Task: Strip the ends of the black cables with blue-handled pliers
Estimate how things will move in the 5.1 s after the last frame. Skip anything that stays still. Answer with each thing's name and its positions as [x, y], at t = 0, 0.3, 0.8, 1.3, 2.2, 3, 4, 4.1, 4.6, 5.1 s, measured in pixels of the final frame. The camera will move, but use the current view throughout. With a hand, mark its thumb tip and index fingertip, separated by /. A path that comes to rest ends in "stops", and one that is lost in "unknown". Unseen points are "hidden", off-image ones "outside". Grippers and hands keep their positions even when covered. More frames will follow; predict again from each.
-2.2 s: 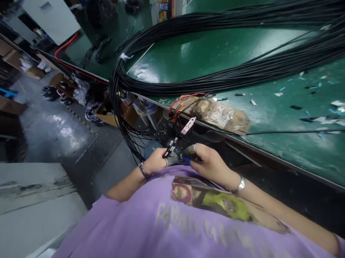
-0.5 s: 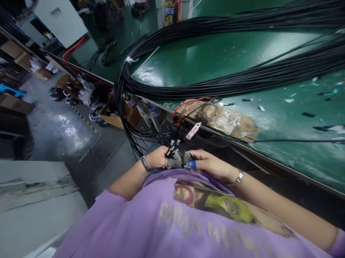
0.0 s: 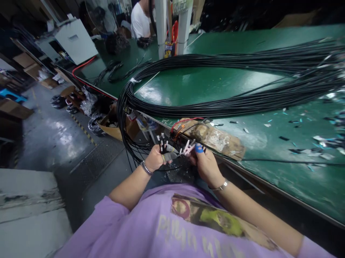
bunch of black cables: [163, 147] [168, 147] [168, 148] [164, 161] [168, 170] [168, 170] [164, 163] [167, 165] [166, 170] [169, 173]
small pliers: [196, 152] [195, 152] [195, 152] [195, 169] [191, 176] [188, 178] [190, 173] [189, 173] [192, 173] [187, 178]
left hand: [178, 155]/[178, 155] [183, 156]/[181, 157] [183, 157]/[179, 158] [182, 174]/[176, 173] [186, 174]/[174, 179] [184, 175]/[174, 178] [181, 170]/[169, 177] [183, 174]/[170, 180] [183, 181]/[174, 182] [182, 181]/[173, 182]
right hand: [193, 142]/[191, 154] [195, 138]/[188, 149] [194, 138]/[192, 150] [192, 158]/[186, 170] [191, 173]/[186, 182] [184, 177]/[178, 179] [186, 173]/[184, 168] [186, 173]/[186, 173] [188, 171]/[189, 174] [186, 180]/[187, 181]

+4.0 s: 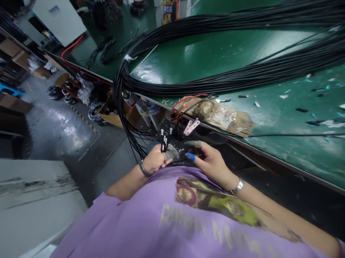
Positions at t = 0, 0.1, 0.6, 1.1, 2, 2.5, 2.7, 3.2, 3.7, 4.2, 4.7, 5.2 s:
bunch of black cables: [164, 145] [167, 147] [167, 153] [170, 155] [175, 162] [173, 156] [172, 157] [169, 153] [171, 154] [172, 155] [166, 152] [169, 156]
small pliers: [191, 153] [189, 153] [193, 153] [188, 159] [189, 158] [189, 155] [190, 157] [189, 159] [187, 161] [188, 161] [188, 165] [186, 156]
left hand: [181, 151]/[170, 158] [183, 155]/[171, 161] [184, 161]/[175, 163] [183, 161]/[174, 163] [184, 169]/[173, 170] [185, 163]/[172, 164] [184, 161]/[172, 164] [181, 155]/[170, 159] [174, 156]/[174, 158] [170, 157]/[175, 157] [173, 153]/[170, 156] [178, 158]/[169, 163]
right hand: [187, 153]/[184, 149] [187, 153]/[187, 154] [189, 151]/[190, 155] [187, 160]/[188, 161] [188, 159]/[189, 162] [183, 156]/[189, 158] [183, 156]/[190, 161] [185, 157]/[186, 163] [183, 158]/[187, 167] [182, 158]/[186, 167] [181, 160]/[187, 168] [189, 156]/[191, 158]

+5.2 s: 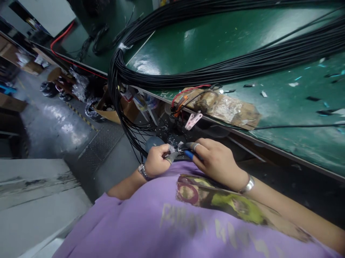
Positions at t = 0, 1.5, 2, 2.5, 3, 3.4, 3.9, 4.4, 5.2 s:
bunch of black cables: [169, 152] [155, 135] [162, 144] [163, 148] [164, 148] [166, 148] [160, 147] [170, 150] [170, 151]
small pliers: [187, 151] [186, 153] [189, 148] [189, 155] [188, 156] [188, 155] [192, 150] [192, 145] [191, 150]
left hand: [178, 154]/[169, 159] [171, 140]/[164, 142] [182, 149]/[174, 151] [181, 153]/[173, 152] [182, 153]/[172, 153] [183, 153]/[174, 155] [177, 149]/[170, 150] [186, 156]/[176, 156] [187, 160]/[177, 160]
right hand: [190, 151]/[192, 154] [184, 151]/[190, 153] [188, 148]/[193, 152] [184, 151]/[190, 161] [183, 153]/[187, 160] [184, 152]/[187, 160] [186, 146]/[186, 150] [181, 150]/[182, 142] [186, 151]/[186, 145]

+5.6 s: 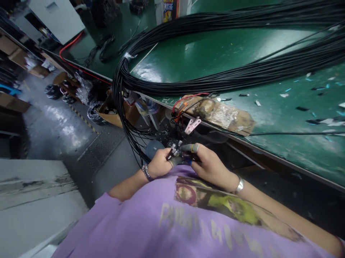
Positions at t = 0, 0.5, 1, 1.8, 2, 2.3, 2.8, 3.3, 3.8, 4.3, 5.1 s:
bunch of black cables: [171, 153] [157, 143] [169, 151] [168, 147] [174, 150] [175, 149] [169, 147] [169, 149] stops
small pliers: [189, 158] [191, 157] [193, 152] [192, 151] [197, 153] [194, 150] [199, 149] [191, 152] [190, 156] [190, 157] [193, 158]
left hand: [187, 162]/[176, 162] [171, 148]/[168, 153] [188, 158]/[178, 157] [183, 154]/[179, 153] [184, 155]/[178, 155] [190, 159]/[180, 163] [183, 153]/[179, 159] [184, 156]/[177, 162] [182, 152]/[175, 162] [183, 152]/[175, 163] [185, 156]/[176, 162]
right hand: [192, 160]/[181, 154] [190, 156]/[190, 158] [182, 156]/[187, 156] [191, 151]/[188, 154] [195, 154]/[194, 157] [190, 152]/[193, 155] [189, 149]/[189, 154] [184, 151]/[185, 151] [190, 160]/[190, 163] [188, 159]/[188, 161] [187, 157]/[184, 149]

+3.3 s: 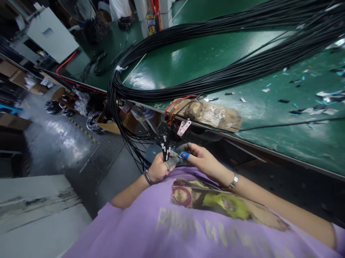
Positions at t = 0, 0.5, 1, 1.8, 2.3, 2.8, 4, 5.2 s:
small pliers: [187, 153] [187, 158] [187, 158] [189, 159] [188, 160] [189, 158] [186, 158] [190, 153]
right hand: [179, 153]/[181, 153] [187, 161]/[187, 164] [185, 161]/[185, 163] [183, 159]/[180, 152] [181, 162]/[177, 153] [183, 158]/[180, 152] [185, 161]/[188, 160] [183, 148]/[188, 155]

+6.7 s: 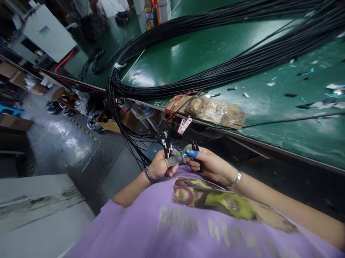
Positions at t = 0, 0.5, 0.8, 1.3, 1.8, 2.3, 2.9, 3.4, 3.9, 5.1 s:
small pliers: [195, 150] [188, 154] stops
left hand: [180, 156]/[179, 164] [186, 160]/[177, 164] [188, 160]/[177, 162] [183, 161]/[175, 165] [183, 157]/[175, 162] [181, 160]/[175, 165] [186, 159]/[178, 159] [182, 157]/[178, 166] [185, 158]/[177, 163] [182, 157]/[174, 163]
right hand: [188, 152]/[190, 156] [181, 157]/[185, 155] [181, 156]/[187, 157] [184, 153]/[186, 157] [189, 158]/[188, 158] [180, 156]/[184, 160] [177, 159]/[185, 161] [184, 154]/[186, 156] [187, 158]/[188, 161] [192, 158]/[187, 154]

